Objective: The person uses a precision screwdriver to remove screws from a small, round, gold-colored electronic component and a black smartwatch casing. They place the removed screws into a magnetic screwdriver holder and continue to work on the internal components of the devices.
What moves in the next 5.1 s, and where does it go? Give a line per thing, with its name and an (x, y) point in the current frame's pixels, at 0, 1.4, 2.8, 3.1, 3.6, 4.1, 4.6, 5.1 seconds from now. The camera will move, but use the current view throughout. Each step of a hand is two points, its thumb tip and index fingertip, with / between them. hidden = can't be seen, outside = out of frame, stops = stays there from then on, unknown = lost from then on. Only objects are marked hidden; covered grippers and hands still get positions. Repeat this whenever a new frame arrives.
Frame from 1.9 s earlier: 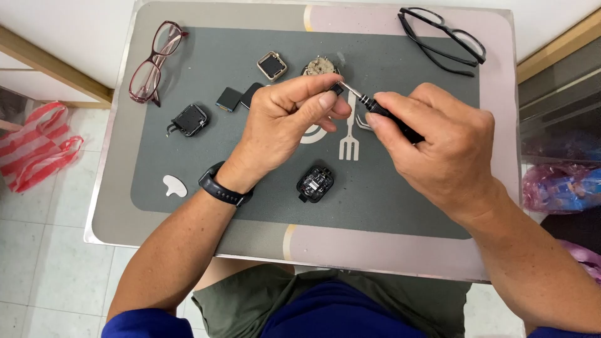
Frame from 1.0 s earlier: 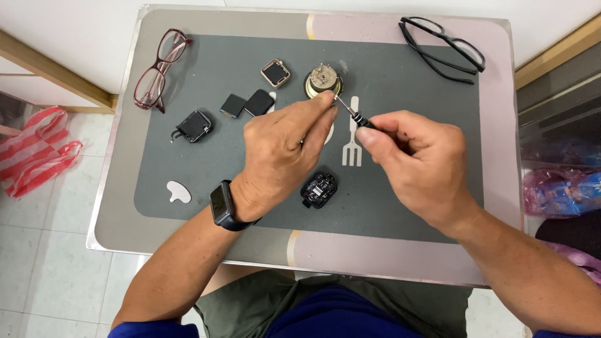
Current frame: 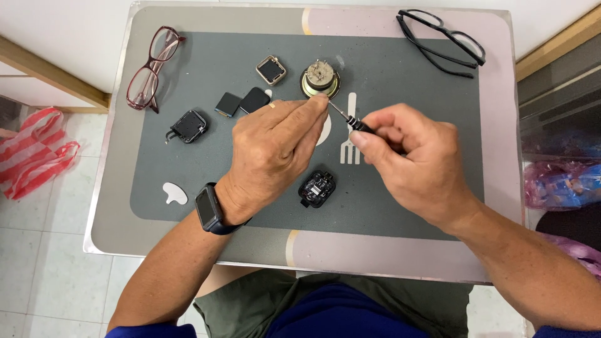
black precision screwdriver: (368, 131) (355, 130) (403, 88) (425, 74) (406, 36) (395, 14) (375, 23) (375, 25)
left hand: (321, 109)/(322, 100) (320, 111)/(319, 99) (301, 95)/(301, 97) (314, 110)/(315, 116) (319, 113)/(318, 122) stops
right hand: (354, 135)/(365, 136) (357, 125)/(370, 171) (400, 93)/(395, 78) (427, 78)/(411, 70) (394, 37)/(395, 45) (393, 4)/outside (367, 18)/(383, 9) (367, 22)/(388, 10)

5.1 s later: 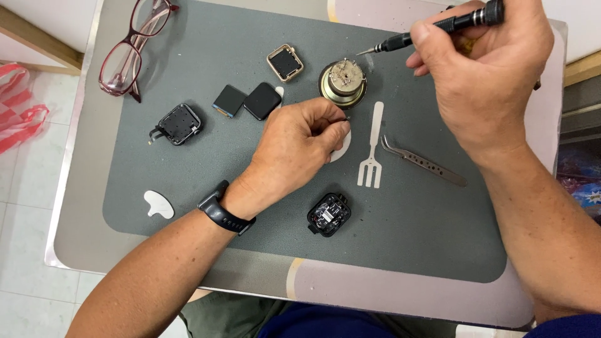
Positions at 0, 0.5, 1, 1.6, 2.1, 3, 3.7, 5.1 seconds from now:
black precision screwdriver: (434, 30) (397, 51) (409, 42) (396, 49) (398, 50) (398, 52) (412, 46) hidden
small flat black watch component: (347, 118) (346, 119) (344, 115) (341, 112) (317, 75) (320, 81) hidden hidden
left hand: (344, 126)/(343, 135) (344, 127)/(342, 135) (343, 121)/(342, 129) (341, 118)/(339, 129) (316, 88)/(319, 62) (319, 89)/(327, 80) (318, 88)/(325, 72) (310, 89)/(326, 90)
right hand: (423, 24)/(457, 13) (384, 49)/(413, 17) (396, 38)/(433, 7) (384, 44)/(413, 15) (384, 46)/(414, 20) (386, 48)/(411, 26) (398, 35)/(426, 38) (426, 256)/(371, 266)

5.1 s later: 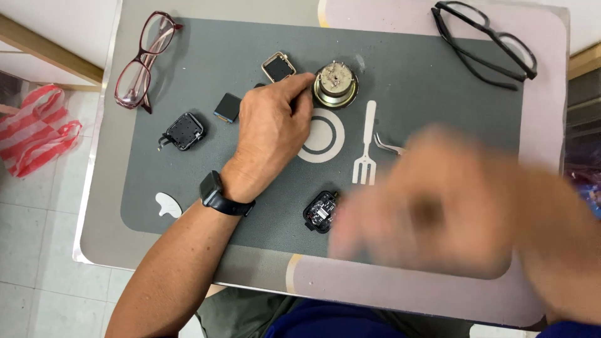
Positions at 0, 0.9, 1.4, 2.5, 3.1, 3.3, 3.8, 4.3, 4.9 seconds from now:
black precision screwdriver: hidden hidden (484, 59) (416, 60) (408, 79) (402, 87) (389, 93) (402, 85) (406, 73)
left hand: (300, 92)/(315, 92) (297, 102)/(309, 72) (300, 105)/(318, 71) (297, 110)/(318, 75) (298, 103)/(307, 80) (302, 107)/(306, 84) (300, 106)/(307, 116) (303, 104)/(313, 113) (329, 98)/(331, 75)
right hand: (380, 241)/(344, 255) outside outside/(447, 42) (390, 57)/(405, 54) (385, 63)/(393, 79) (379, 75)/(384, 86) (370, 79)/(376, 90) (383, 65)/(389, 83) (390, 51)/(393, 68)

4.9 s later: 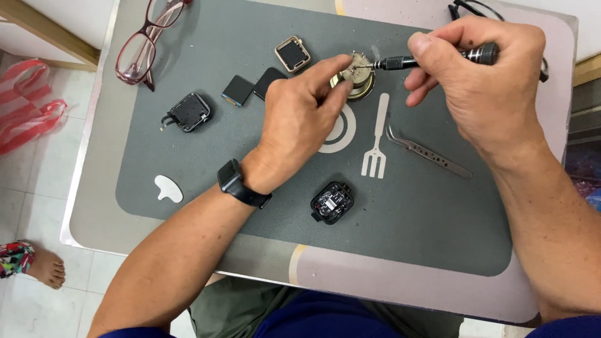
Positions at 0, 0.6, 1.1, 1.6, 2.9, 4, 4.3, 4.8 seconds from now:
black precision screwdriver: (427, 60) (447, 48) (445, 50) (447, 49) (460, 42) (466, 42) (412, 87) (400, 107)
small flat black watch component: hidden hidden (308, 88) (327, 75) (329, 81) hidden hidden (292, 115)
left hand: (345, 83)/(348, 60) (332, 77)/(339, 65) (349, 75)/(331, 79) (355, 62)/(361, 64) (331, 94)/(355, 45) (280, 109)/(288, 106) (290, 123)/(306, 124) (302, 83)/(297, 96)
right hand: (414, 36)/(415, 54) (434, 22)/(432, 41) (433, 20)/(426, 48) (437, 20)/(429, 50) (471, 13)/(457, 38) (489, 31)/(460, 32) (423, 103)/(415, 76) (390, 126)/(384, 100)

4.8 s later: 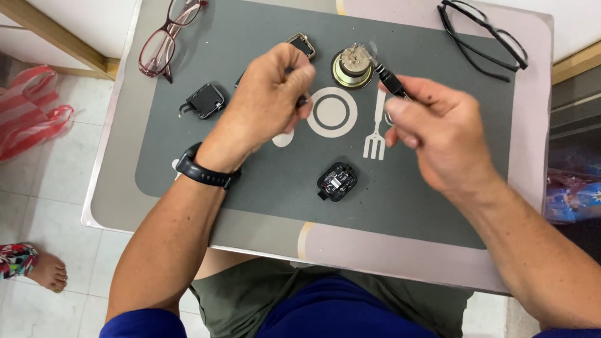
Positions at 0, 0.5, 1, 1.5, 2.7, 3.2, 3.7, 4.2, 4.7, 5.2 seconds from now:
black precision screwdriver: (398, 91) (397, 94) (403, 90) (398, 94) (401, 110) (402, 109) (400, 111) (399, 111) (415, 82) (408, 92)
small flat black watch component: (301, 100) (356, 92) (373, 92) (359, 91) (346, 71) (348, 72) (347, 73) (350, 77) (347, 71) (346, 71)
left hand: (310, 71)/(306, 84) (346, 89)/(347, 47) (365, 102)/(368, 50) (354, 98)/(357, 102) (341, 88)/(350, 55) (341, 89)/(353, 55) (343, 89)/(352, 59) (340, 80)/(351, 60) (339, 85)/(348, 73) (334, 81)/(345, 67)
right hand: (390, 108)/(383, 87) (372, 101)/(370, 108) (377, 99)/(374, 114) (378, 99)/(382, 125) (391, 113)/(386, 102) (391, 113)/(384, 106) (389, 114)/(381, 110) (392, 113)/(380, 106) (423, 91)/(402, 87) (413, 96)/(391, 92)

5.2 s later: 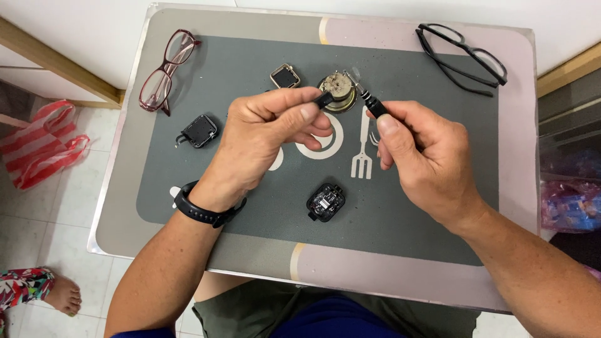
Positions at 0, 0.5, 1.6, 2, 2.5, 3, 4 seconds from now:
black precision screwdriver: (383, 116) (402, 93) (382, 111) (384, 107) (388, 104) stops
small flat black watch component: (323, 100) (301, 89) (310, 98) (313, 100) (311, 99) (313, 100) (312, 105)
left hand: (312, 110)/(323, 96) (295, 94)/(298, 85) (308, 93)/(311, 85) (330, 113)/(327, 71) (327, 112)/(322, 67) (328, 106)/(321, 97) (329, 108)/(330, 75)
right hand: (386, 120)/(368, 117) (406, 100)/(387, 97) (385, 110)/(375, 128) (384, 111)/(373, 122) (389, 106)/(377, 118) (390, 106)/(379, 115) (389, 105)/(381, 110)

